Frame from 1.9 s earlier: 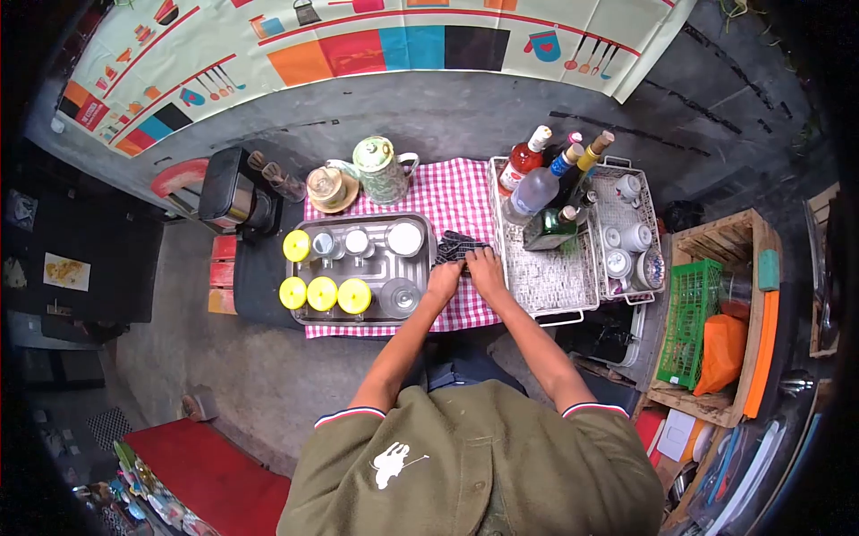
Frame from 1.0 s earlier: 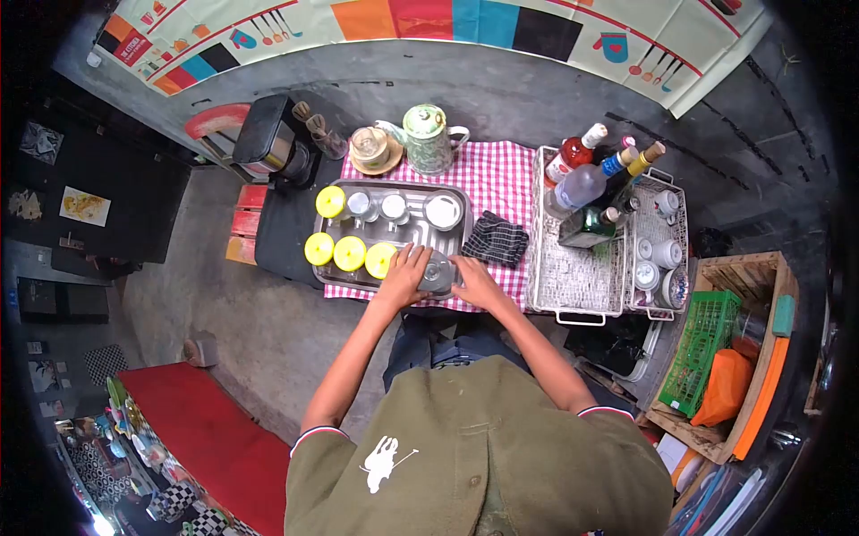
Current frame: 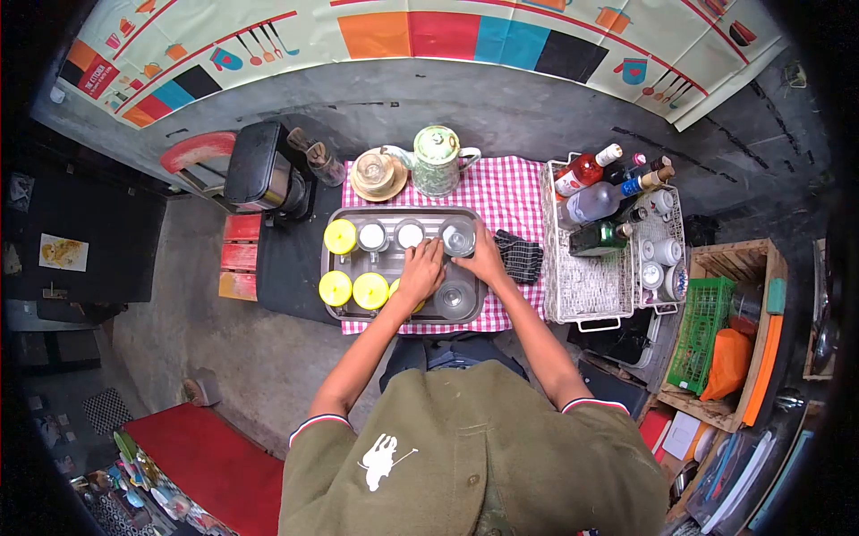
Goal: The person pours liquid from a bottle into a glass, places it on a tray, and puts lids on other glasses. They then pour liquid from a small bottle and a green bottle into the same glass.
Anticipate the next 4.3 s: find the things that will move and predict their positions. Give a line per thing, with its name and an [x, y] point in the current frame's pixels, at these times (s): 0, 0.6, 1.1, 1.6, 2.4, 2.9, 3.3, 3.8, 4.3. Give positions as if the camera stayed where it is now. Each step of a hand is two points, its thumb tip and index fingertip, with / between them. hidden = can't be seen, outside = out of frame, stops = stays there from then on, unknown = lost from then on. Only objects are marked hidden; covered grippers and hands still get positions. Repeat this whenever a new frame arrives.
left hand: [444, 270]/[440, 241] [441, 275]/[437, 243] [453, 310]/[448, 268] [444, 319]/[446, 278] [450, 327]/[441, 301] [411, 303]/[401, 287] [372, 230]/[362, 208] [378, 186]/[356, 155] [370, 186]/[354, 158]
right hand: [454, 260]/[475, 220] [450, 262]/[472, 219] [468, 282]/[484, 244] [460, 320]/[469, 276] [470, 324]/[483, 285] [461, 299]/[464, 279] [404, 237]/[409, 215] [376, 203]/[390, 167] [368, 208]/[384, 170]

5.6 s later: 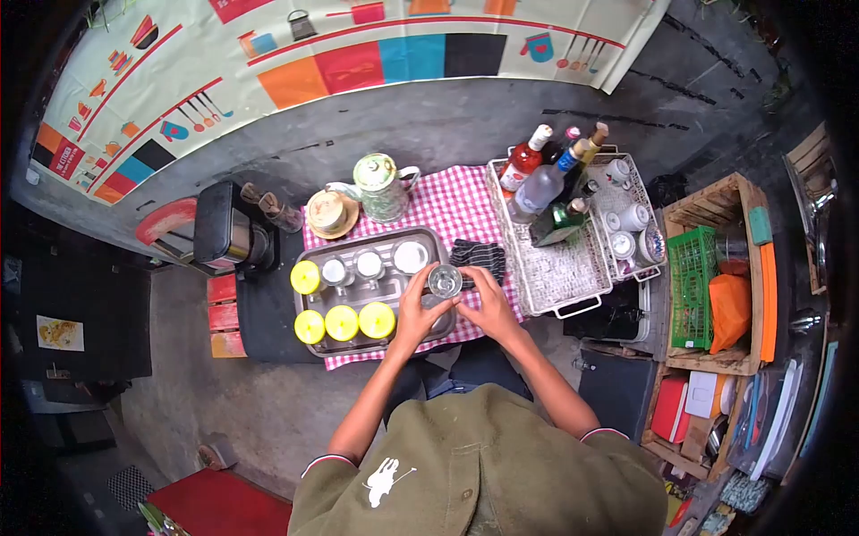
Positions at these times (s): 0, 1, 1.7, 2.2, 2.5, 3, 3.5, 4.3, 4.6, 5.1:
small clear shot glass: [444, 281] [517, 283] [412, 260] [423, 257] [415, 245] [347, 221] [327, 212] stops
left hand: [456, 299]/[436, 263] [533, 298]/[510, 268] [422, 275]/[398, 247] [426, 271]/[408, 242] [423, 259]/[401, 231] [352, 232]/[330, 208] [327, 223]/[309, 200] [346, 237]/[316, 213] [419, 243]/[407, 219] [543, 258]/[538, 239]
right hand: [460, 304]/[462, 269] [532, 301]/[530, 267] [424, 279]/[421, 244] [429, 273]/[428, 237] [426, 262]/[420, 226] [354, 236]/[354, 207] [336, 234]/[335, 203] [377, 250]/[378, 216] [439, 253]/[439, 231] [559, 260]/[558, 247]

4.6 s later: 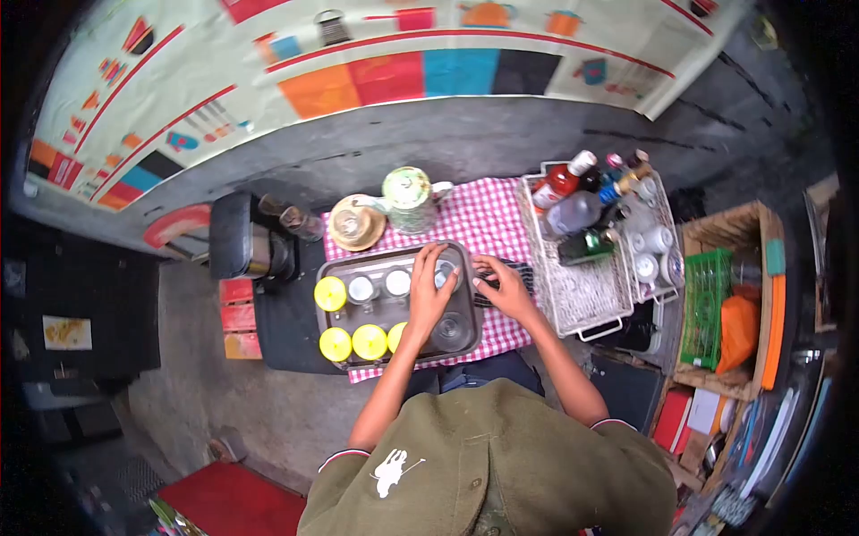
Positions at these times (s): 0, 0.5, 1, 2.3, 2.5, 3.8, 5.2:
square green glass bottle: [587, 247] [587, 247] [583, 242] [579, 281] [585, 281] stops
bottle cap with pale top: [611, 236] [611, 236] [611, 236] [606, 279] [612, 280] hidden [611, 285]
left hand: [457, 272]/[444, 247] [576, 288]/[573, 268] [590, 265]/[590, 231] [588, 301]/[596, 263] [591, 304]/[595, 264] [605, 286]/[601, 271] [602, 293]/[605, 272]
right hand: [475, 281]/[476, 258] [589, 289]/[589, 275] [601, 256]/[617, 225] [597, 299]/[602, 261] [609, 300]/[616, 259] [599, 284]/[603, 275] [601, 295]/[608, 277]

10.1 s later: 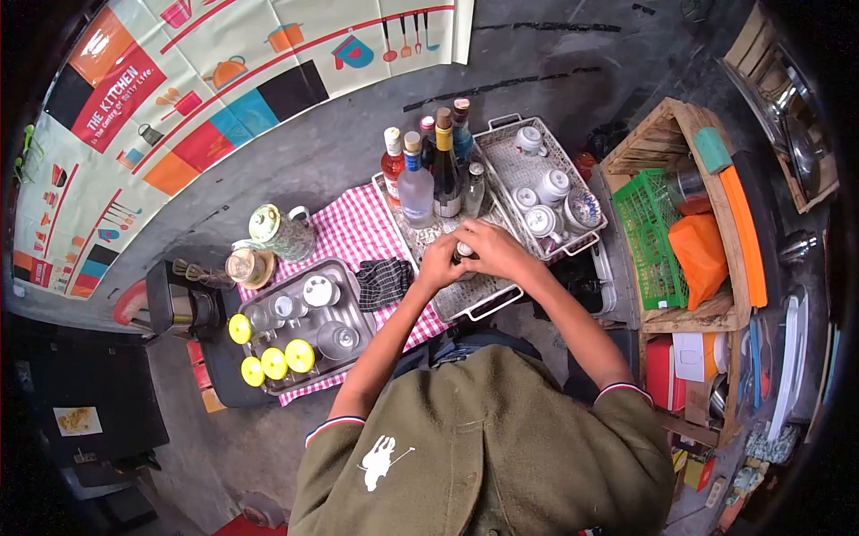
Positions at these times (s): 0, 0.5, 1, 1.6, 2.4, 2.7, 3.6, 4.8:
bottle cap with pale top: [464, 248] [501, 231] [495, 250] [486, 260] [490, 259] [490, 247] hidden hidden
left hand: [476, 261]/[460, 243] [472, 260]/[470, 234] [473, 259]/[469, 236] [474, 259]/[469, 235] [473, 260]/[469, 235] [479, 254]/[456, 223] [329, 335]/[322, 321] [244, 277]/[226, 265]
right hand: [467, 263]/[458, 238] [493, 238]/[497, 218] [497, 258]/[496, 247] [495, 264]/[484, 250] [494, 260]/[489, 240] [489, 253]/[485, 234] [344, 318]/[339, 302] [251, 279]/[244, 256]

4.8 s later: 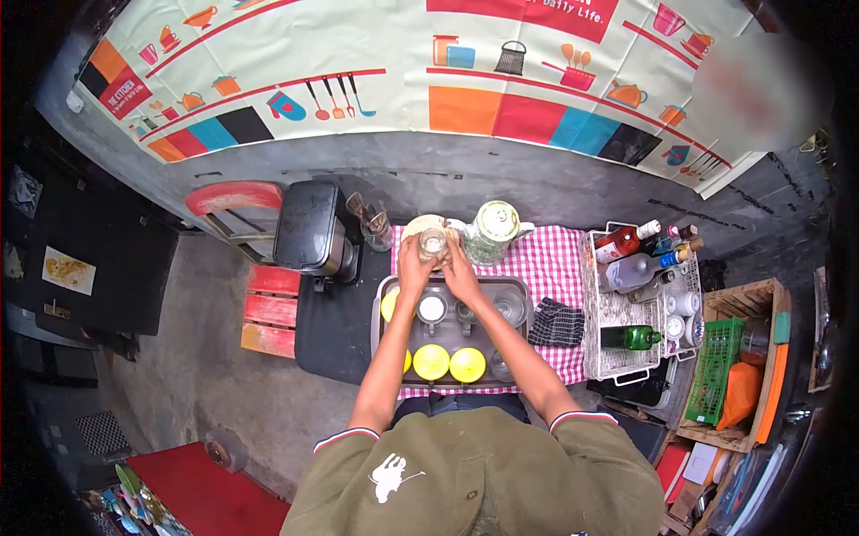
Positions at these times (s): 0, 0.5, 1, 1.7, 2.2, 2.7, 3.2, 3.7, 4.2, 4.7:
small clear shot glass: [432, 243] [435, 253] [477, 293] [588, 332] [619, 333] [617, 328] [610, 330] [604, 339] [600, 344] [605, 347]
square green glass bottle: [629, 338] [629, 338] [629, 338] [629, 338] [631, 337] [610, 333] [604, 332] [608, 332] [614, 329] [621, 338]
left hand: [437, 258]/[418, 233] [444, 269]/[426, 247] [481, 311]/[467, 282] [595, 352]/[589, 319] [631, 351]/[623, 324] [628, 346]/[622, 316] [619, 345]/[618, 317] [620, 351]/[608, 324] [617, 353]/[609, 332] [618, 358]/[613, 333]
right hand: [445, 264]/[449, 237] [443, 277]/[452, 246] [480, 314]/[492, 281] [593, 351]/[605, 320] [660, 351]/[671, 332] [632, 356]/[651, 320] [621, 353]/[638, 321] [622, 352]/[641, 318] [629, 348]/[642, 323] [647, 367]/[652, 331]

